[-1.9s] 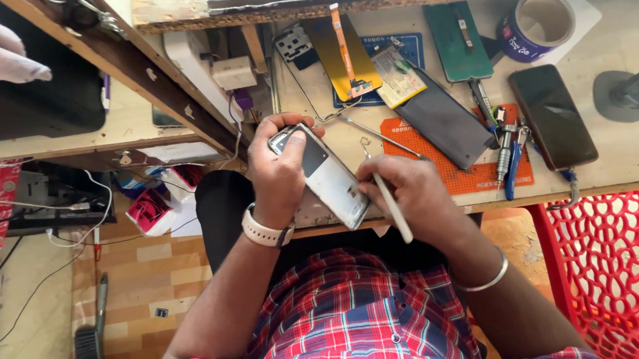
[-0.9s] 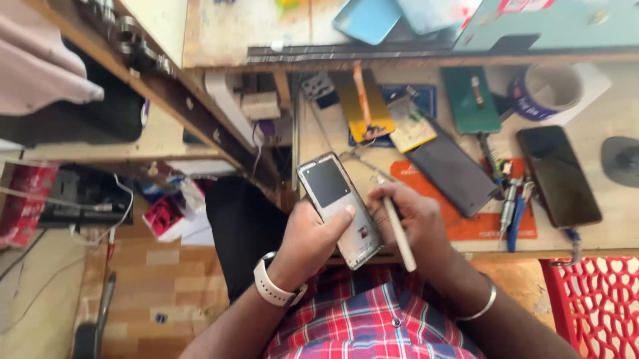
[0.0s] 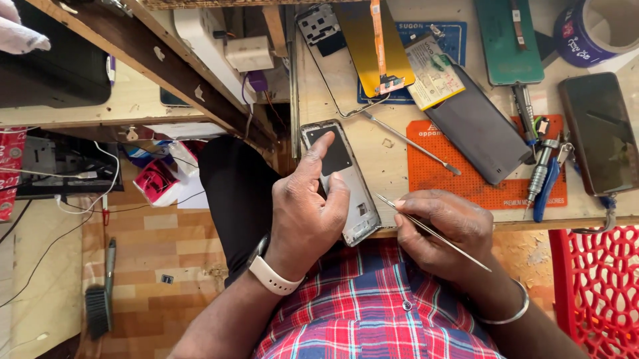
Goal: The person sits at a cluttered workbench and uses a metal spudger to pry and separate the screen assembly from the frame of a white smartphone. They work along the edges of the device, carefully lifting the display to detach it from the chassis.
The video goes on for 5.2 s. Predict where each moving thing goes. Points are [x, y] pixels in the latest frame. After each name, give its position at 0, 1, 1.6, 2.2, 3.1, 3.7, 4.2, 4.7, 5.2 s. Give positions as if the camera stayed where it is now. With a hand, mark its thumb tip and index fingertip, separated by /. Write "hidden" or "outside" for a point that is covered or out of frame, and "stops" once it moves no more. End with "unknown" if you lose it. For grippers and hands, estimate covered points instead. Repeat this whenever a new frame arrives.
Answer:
flat tweezer-like metal spudger: [434, 233] [424, 226] [433, 186] [430, 223] [429, 231] [422, 236] [433, 225] [431, 221] [419, 220]
left hand: [335, 174]/[323, 129] [324, 166]/[278, 115] [330, 169]/[285, 116] stops
right hand: [398, 216]/[401, 202] [388, 209]/[392, 195] [396, 175]/[398, 164] [393, 208]/[391, 194] [390, 210]/[393, 194] [387, 213]/[389, 199] [393, 210]/[393, 196] [392, 203]/[391, 190] [384, 202]/[384, 188]

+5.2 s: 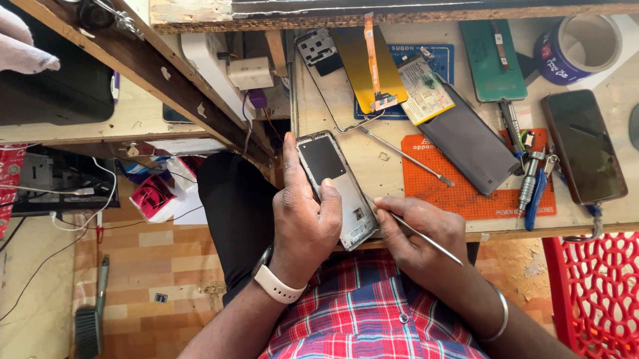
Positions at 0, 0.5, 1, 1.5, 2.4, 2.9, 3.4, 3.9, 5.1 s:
white smartphone chassis with black patch: [337, 189] [339, 191] [353, 196] [376, 203] [369, 206] [339, 219] stops
flat tweezer-like metal spudger: [415, 231] [404, 194] [423, 194] [443, 190] [442, 186] [429, 222] [428, 226] [422, 224] [410, 223]
left hand: [326, 182]/[285, 132] [328, 181]/[288, 131] [341, 200]/[290, 144] [363, 186]/[360, 162] [332, 208]/[347, 148] [310, 181]/[350, 175] [315, 185]/[354, 174] [315, 184]/[355, 176] [308, 180]/[351, 175]
right hand: [381, 214]/[381, 201] [374, 183]/[374, 169] [379, 197]/[385, 169] [402, 184]/[399, 170] [398, 182]/[402, 165] [394, 204]/[394, 180] [384, 215]/[385, 202] [379, 212]/[381, 199] [368, 206]/[372, 194]

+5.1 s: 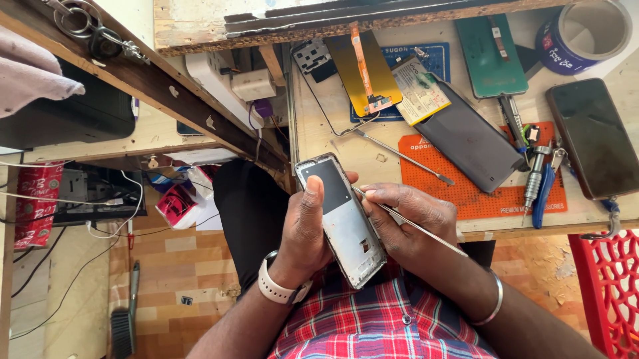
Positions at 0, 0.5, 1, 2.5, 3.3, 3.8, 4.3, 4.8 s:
flat tweezer-like metal spudger: [410, 222] [407, 220] [418, 217] [389, 227] [379, 216] [385, 222] [403, 233] [477, 251]
left hand: [307, 183]/[353, 177] [305, 181]/[352, 176] [299, 183]/[354, 173] [330, 228]/[359, 183] [334, 223]/[356, 200] [336, 231]/[360, 186] [324, 213]/[350, 179] [286, 206]/[345, 171]
right hand: [368, 207]/[371, 194] [364, 205]/[368, 192] [372, 203]/[375, 188] [361, 197]/[367, 183] [358, 197]/[362, 176] [361, 205]/[366, 183] [376, 215]/[377, 195] [425, 233]/[421, 226]

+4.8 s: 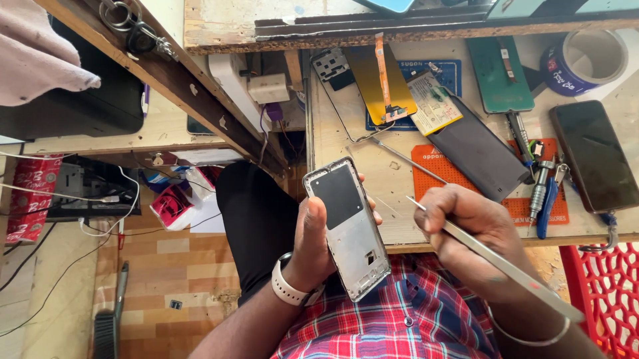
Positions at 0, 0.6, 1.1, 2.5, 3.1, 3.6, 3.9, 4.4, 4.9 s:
flat tweezer-like metal spudger: [489, 256] [509, 231] [423, 238] [437, 242] [394, 252] [436, 255] [457, 255] [398, 272] [498, 258]
left hand: [308, 207]/[360, 177] [303, 203]/[358, 176] [311, 214]/[354, 183] [291, 199]/[345, 165] [332, 230]/[351, 173] [321, 213]/[346, 170] [294, 194]/[343, 166] [316, 216]/[343, 169] [308, 212]/[337, 169]
right hand: [438, 239]/[436, 231] [448, 201]/[437, 203] [377, 213]/[385, 202] [401, 208]/[397, 200] [362, 209]/[368, 202] [396, 205]/[401, 205] [404, 207]/[411, 211] [366, 228]/[369, 219] [440, 225]/[441, 232]

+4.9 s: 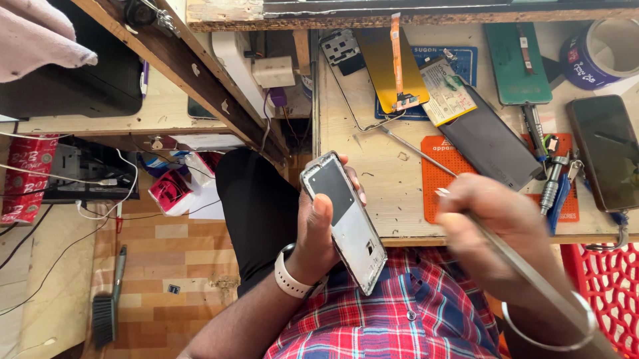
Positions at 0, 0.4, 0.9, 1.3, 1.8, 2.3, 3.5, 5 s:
white smartphone chassis with black patch: [344, 222] [339, 220] [342, 221] [342, 220] [339, 217] [341, 216] [352, 225] [368, 238]
flat tweezer-like metal spudger: [509, 255] [431, 268] [413, 283] [469, 274] [415, 260] [414, 270] [394, 252] [426, 239]
left hand: [315, 203]/[344, 158] [294, 191]/[340, 155] [313, 208]/[343, 160] [305, 203]/[338, 159] [294, 199]/[344, 170] [294, 192]/[349, 174] [333, 209]/[348, 150] [334, 184]/[352, 165]
right hand: [450, 220]/[451, 226] [382, 234]/[390, 227] [378, 231]/[386, 228] [421, 220]/[427, 218] [370, 223]/[375, 218] [381, 216]/[390, 213] [364, 196]/[374, 191] [384, 215]/[390, 206]

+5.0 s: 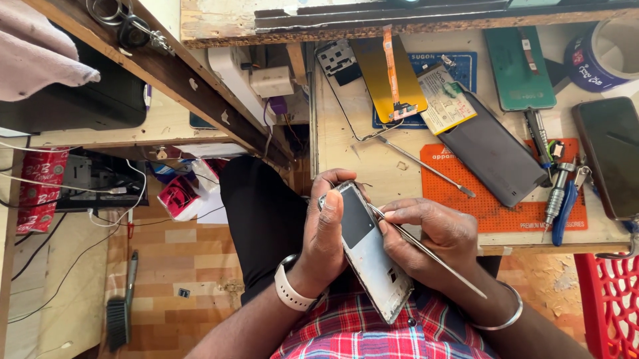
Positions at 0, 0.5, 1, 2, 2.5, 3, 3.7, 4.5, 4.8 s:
flat tweezer-like metal spudger: [426, 250] [423, 251] [427, 254] [423, 249] [416, 236] [420, 243] [422, 243] [406, 230] [423, 248]
right hand: [383, 225]/[390, 216] [382, 225]/[388, 217] [383, 222]/[390, 216] [380, 221]/[387, 214] [377, 211]/[385, 202] [377, 216]/[385, 208] [379, 217]/[384, 208] [369, 205]/[375, 194] [380, 219]/[384, 210]

